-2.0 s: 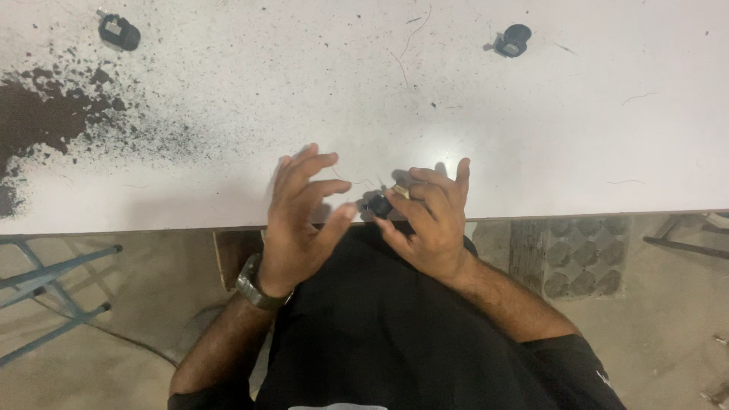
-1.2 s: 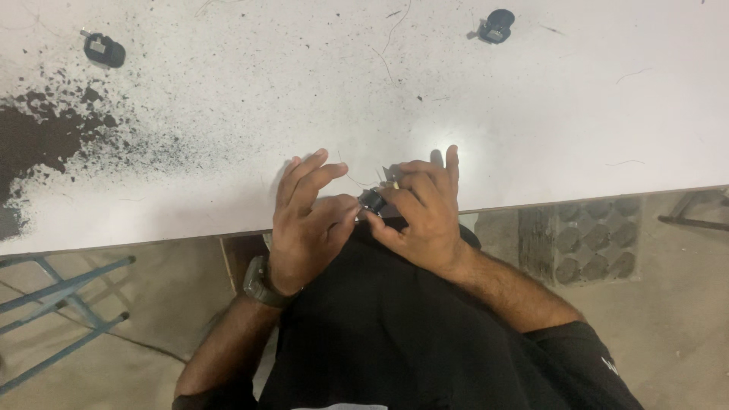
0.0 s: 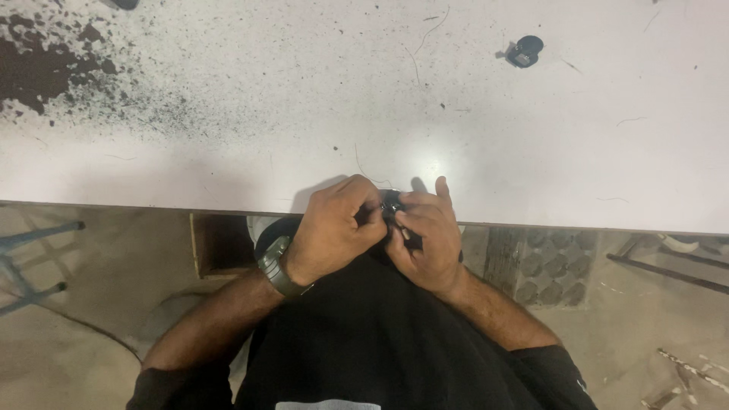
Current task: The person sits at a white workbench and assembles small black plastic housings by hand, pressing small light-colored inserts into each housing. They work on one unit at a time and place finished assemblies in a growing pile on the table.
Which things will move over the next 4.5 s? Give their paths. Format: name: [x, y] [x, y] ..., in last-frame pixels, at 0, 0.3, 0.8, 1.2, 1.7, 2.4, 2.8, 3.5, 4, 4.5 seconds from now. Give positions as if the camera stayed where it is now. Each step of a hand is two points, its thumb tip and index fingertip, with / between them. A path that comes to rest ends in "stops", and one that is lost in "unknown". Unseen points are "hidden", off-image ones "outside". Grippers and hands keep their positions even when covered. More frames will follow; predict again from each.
black plastic housing: [390, 205] [394, 201] [519, 42] stops
black plastic housing: [123, 3] outside outside [376, 180] [379, 188] [379, 189] [378, 190] stops
small blade tool with cream grip: [404, 232] [412, 231] [472, 147] [402, 166] [404, 175] [396, 225] [393, 227] [381, 201] [400, 175] [400, 176]
left hand: [378, 212]/[372, 207] [386, 211]/[380, 207] outside [387, 187]/[368, 157] [365, 205]/[364, 194] [367, 205]/[364, 203] [365, 200]/[361, 197] [355, 198]/[352, 192] [355, 194]/[352, 189] [358, 188]/[356, 184]
right hand: [395, 225]/[400, 216] [404, 219]/[405, 214] [473, 157]/[477, 149] [376, 208]/[390, 167] [376, 209]/[390, 179] [385, 216]/[390, 208] [383, 217]/[387, 212] [387, 211]/[385, 211] [373, 200]/[385, 179] [375, 205]/[386, 185]

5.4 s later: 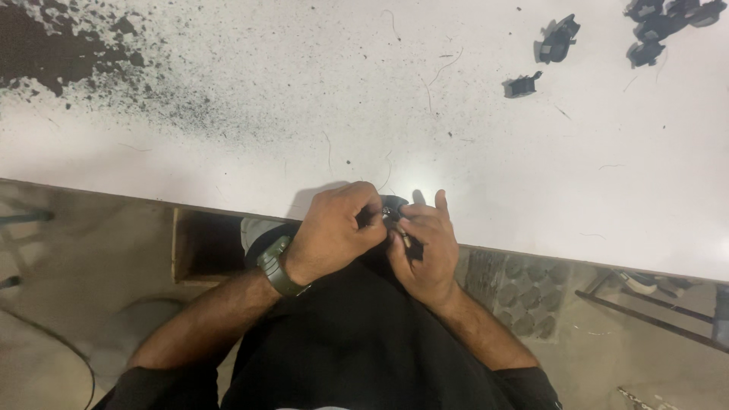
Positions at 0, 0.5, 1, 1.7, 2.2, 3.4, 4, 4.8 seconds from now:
black plastic housing: [392, 208] [454, 154] [656, 91] stops
black plastic housing: hidden hidden hidden [423, 93] [413, 118] [383, 210] stops
small blade tool with cream grip: [406, 239] [470, 171] [506, 170] [479, 170] [485, 166] [422, 223] [393, 245] hidden
left hand: [379, 217]/[371, 214] [394, 200]/[392, 190] unknown
right hand: [394, 230]/[401, 223] [471, 184]/[479, 175] [504, 177]/[524, 166] [477, 177]/[480, 171] [477, 180]/[472, 173] [397, 232]/[405, 221] [384, 237]/[389, 232] [380, 239]/[383, 237]

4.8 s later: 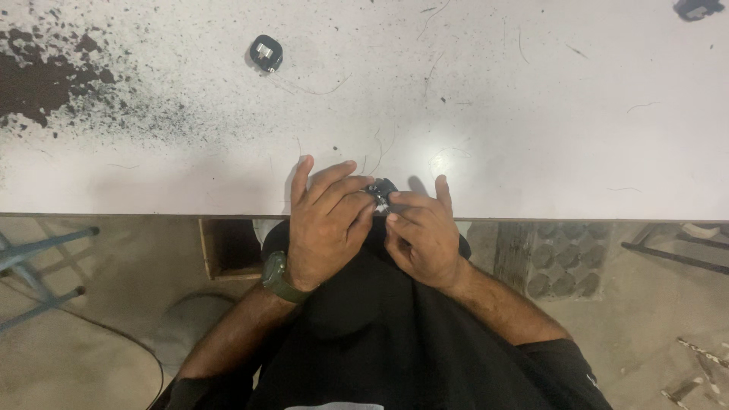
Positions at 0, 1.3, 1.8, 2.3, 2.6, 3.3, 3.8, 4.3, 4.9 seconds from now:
black plastic housing: [383, 190] [376, 191] [378, 192] [389, 195] [393, 193] [478, 110] stops
black plastic housing: [265, 52] [265, 52] [265, 52] [265, 52] [265, 52] [372, 147] [382, 185] stops
small blade tool with cream grip: hidden [393, 175] [397, 173] [407, 224] [412, 225] [441, 167] [403, 166] [419, 209] [402, 217]
left hand: [371, 202]/[370, 199] [362, 206]/[362, 199] [356, 198]/[352, 194] [376, 203]/[368, 198] [382, 204]/[372, 198] [369, 153]/[374, 126] [364, 200]/[370, 188] [372, 203]/[366, 191] [371, 201]/[368, 198]
right hand: [389, 219]/[391, 218] [374, 208]/[386, 182] [376, 210]/[385, 181] [397, 219]/[400, 210] [403, 210]/[402, 207] [442, 181]/[438, 170] [382, 202]/[388, 175] [405, 205]/[408, 193] [392, 208]/[395, 200]

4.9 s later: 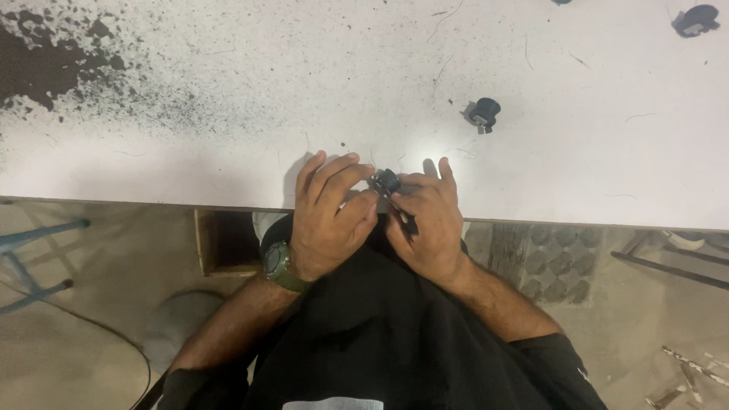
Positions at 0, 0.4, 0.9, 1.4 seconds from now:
black plastic housing: [386, 182] [386, 182] [386, 180] [374, 170]
small blade tool with cream grip: [403, 216] [401, 218] [402, 223] [417, 191]
left hand: [373, 200]/[371, 197] [376, 197]/[373, 194] [371, 195]/[372, 192] [371, 192]/[366, 160]
right hand: [393, 208]/[398, 200] [390, 210]/[396, 201] [394, 210]/[396, 208] [413, 193]/[408, 183]

